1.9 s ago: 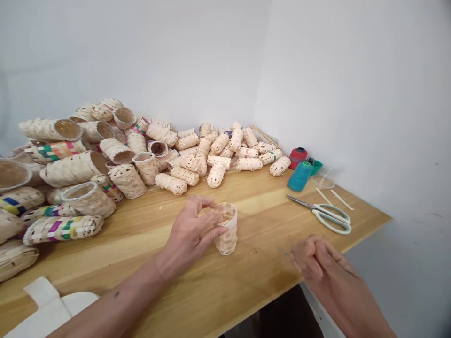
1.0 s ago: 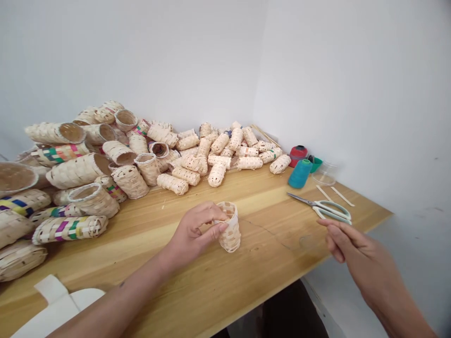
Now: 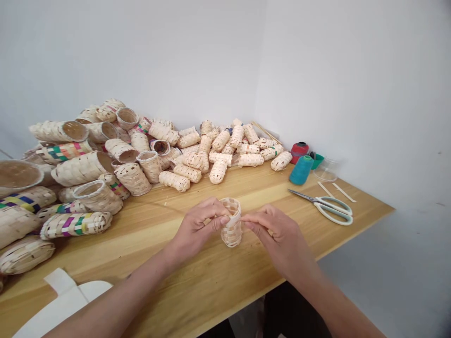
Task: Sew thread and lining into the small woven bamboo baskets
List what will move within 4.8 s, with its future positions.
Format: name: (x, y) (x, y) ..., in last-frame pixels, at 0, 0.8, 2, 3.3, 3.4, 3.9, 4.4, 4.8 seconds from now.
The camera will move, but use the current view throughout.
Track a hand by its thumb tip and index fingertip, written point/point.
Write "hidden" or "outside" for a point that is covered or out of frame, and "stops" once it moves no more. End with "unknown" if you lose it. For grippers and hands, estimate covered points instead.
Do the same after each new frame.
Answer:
small woven bamboo basket with white rim lining: (231, 223) (231, 223) (236, 219) (237, 220) (238, 221) (247, 231) (238, 242) (230, 258)
sewing needle with thin teal thread: (240, 219) (238, 217) hidden hidden hidden (274, 173) (268, 189) (262, 203)
left hand: (229, 218)/(233, 225) (230, 219)/(234, 227) (236, 233)/(244, 234) (235, 229)/(245, 235) (233, 229)/(242, 235) (237, 234)/(240, 247) (233, 232)/(233, 240) (230, 232)/(230, 240)
right hand: (249, 221)/(239, 221) (247, 220)/(237, 219) (247, 222)/(242, 227) (246, 227)/(243, 232) (244, 228)/(243, 233) (274, 168)/(272, 179) (285, 193)/(282, 189) (257, 250)/(246, 238)

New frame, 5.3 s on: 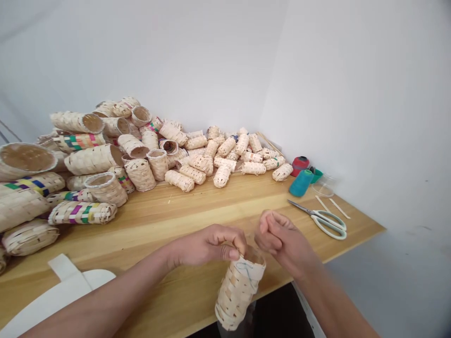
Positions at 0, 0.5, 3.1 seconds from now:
small woven bamboo basket with white rim lining: (240, 288) (238, 287) (235, 223)
sewing needle with thin teal thread: (261, 225) (265, 216) hidden
left hand: (247, 258)/(240, 266) (246, 253)/(241, 260) (234, 220)/(231, 218)
right hand: (268, 216)/(268, 233) (272, 204)/(270, 216) (323, 236)/(314, 209)

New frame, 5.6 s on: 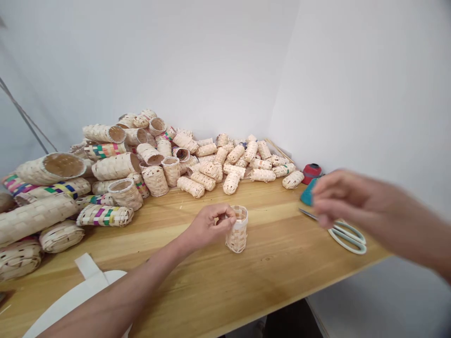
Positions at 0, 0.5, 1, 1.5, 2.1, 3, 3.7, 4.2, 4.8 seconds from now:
sewing needle with thin teal thread: hidden (242, 221) (241, 221) (243, 220) (243, 220) (249, 226) (246, 226) stops
right hand: (308, 199)/(308, 199) (246, 220)/(243, 228) (248, 221)/(245, 229) (248, 220)/(245, 227) (249, 224)/(245, 225) (252, 231)/(246, 234) (249, 226)/(244, 233) (249, 229)/(244, 233) (250, 227)/(243, 229)

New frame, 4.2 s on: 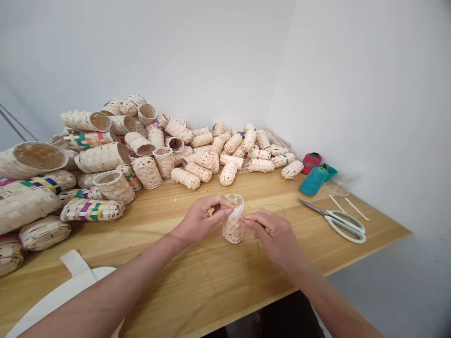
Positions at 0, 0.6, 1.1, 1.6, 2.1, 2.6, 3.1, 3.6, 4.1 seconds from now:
small woven bamboo basket with white rim lining: (234, 220) (233, 220) (234, 220) (234, 220) (238, 226) (239, 229) stops
sewing needle with thin teal thread: (242, 218) (242, 216) (240, 216) (241, 217) (254, 212) (245, 225) (244, 224) stops
left hand: (232, 210)/(232, 215) (233, 210)/(232, 215) (234, 212)/(234, 218) (239, 218)/(234, 222) (239, 226)/(238, 229) (240, 234)/(240, 239) stops
right hand: (247, 221)/(241, 226) (247, 219)/(240, 221) (242, 217)/(236, 223) (248, 220)/(243, 229) (267, 213)/(256, 218) (262, 214)/(248, 228) (257, 210)/(248, 228) (257, 210)/(248, 229) (253, 210)/(246, 227)

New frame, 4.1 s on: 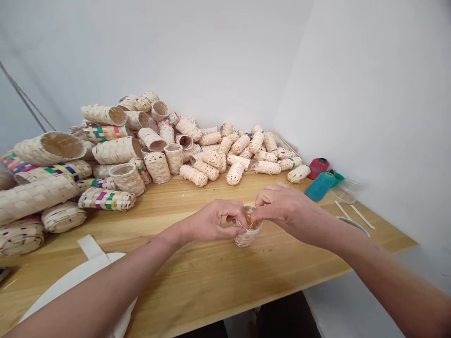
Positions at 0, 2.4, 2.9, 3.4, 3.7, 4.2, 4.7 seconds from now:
small woven bamboo basket with white rim lining: (247, 228) (247, 215) (244, 209) stops
sewing needle with thin teal thread: (251, 220) hidden hidden hidden (263, 222) (248, 210) (247, 209)
left hand: (247, 233)/(247, 235) (248, 216)/(246, 222) (244, 211)/(243, 217) (240, 208)/(244, 206) (239, 208)/(241, 209) (240, 209)/(242, 204) (241, 209)/(243, 208)

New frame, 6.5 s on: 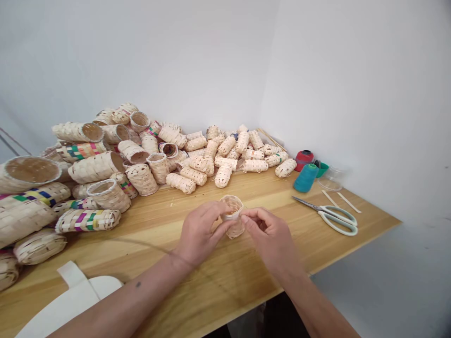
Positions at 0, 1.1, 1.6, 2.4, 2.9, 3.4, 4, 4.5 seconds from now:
small woven bamboo basket with white rim lining: (233, 217) (230, 221) (234, 214) (243, 236) (237, 245) stops
sewing needle with thin teal thread: (240, 216) (237, 216) (240, 221) (270, 171) (302, 171) (252, 235) (255, 189) (295, 184)
left hand: (232, 220)/(234, 214) (231, 215)/(234, 217) (236, 224)/(239, 225) (243, 241)/(244, 249) (237, 236)/(238, 248) (235, 231)/(239, 240) (238, 235)/(242, 246) (237, 236)/(238, 248)
right hand: (244, 215)/(239, 219) (243, 220)/(235, 219) (245, 217)/(245, 214) (272, 171)/(268, 180) (305, 171)/(303, 178) (255, 234)/(258, 242) (258, 183)/(255, 195) (297, 178)/(297, 184)

